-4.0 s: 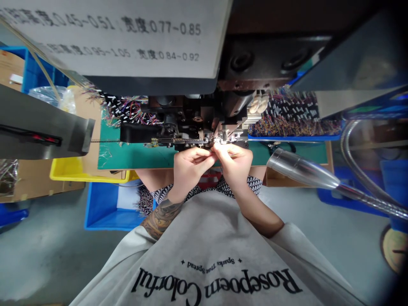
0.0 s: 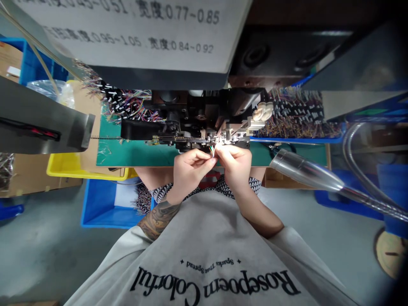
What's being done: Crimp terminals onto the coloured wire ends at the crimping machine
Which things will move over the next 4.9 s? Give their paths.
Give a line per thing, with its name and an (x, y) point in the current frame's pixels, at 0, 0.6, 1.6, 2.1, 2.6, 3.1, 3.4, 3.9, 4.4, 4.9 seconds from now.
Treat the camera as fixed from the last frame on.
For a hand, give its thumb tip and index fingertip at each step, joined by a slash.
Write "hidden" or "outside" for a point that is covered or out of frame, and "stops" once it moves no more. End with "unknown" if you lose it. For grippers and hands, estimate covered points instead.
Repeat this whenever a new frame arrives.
right hand: (216, 145)/(213, 159) (216, 151)/(211, 152) (218, 144)/(212, 151) (218, 145)/(214, 154) (215, 150)/(211, 151) (215, 151)/(210, 151) (218, 150)/(212, 152) (219, 143)/(214, 154) stops

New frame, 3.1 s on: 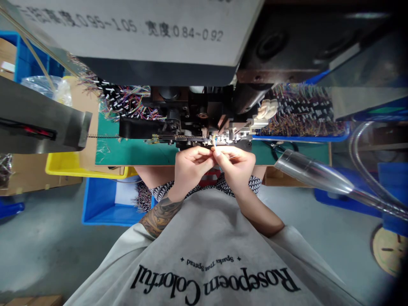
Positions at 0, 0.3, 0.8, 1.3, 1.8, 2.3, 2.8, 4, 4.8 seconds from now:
right hand: (216, 150)/(211, 150) (219, 149)/(213, 151) (220, 142)/(215, 153) (218, 149)/(213, 154) (221, 149)/(215, 155) (223, 146)/(217, 155) (221, 141)/(217, 153) (215, 147)/(210, 151) (219, 147)/(214, 155)

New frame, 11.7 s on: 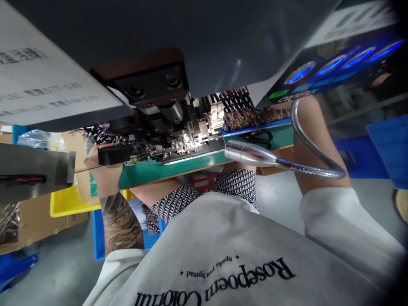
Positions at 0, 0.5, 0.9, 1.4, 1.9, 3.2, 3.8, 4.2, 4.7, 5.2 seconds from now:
short multicoloured wire bundle: hidden (123, 182) (188, 191) (198, 165) (187, 156) stops

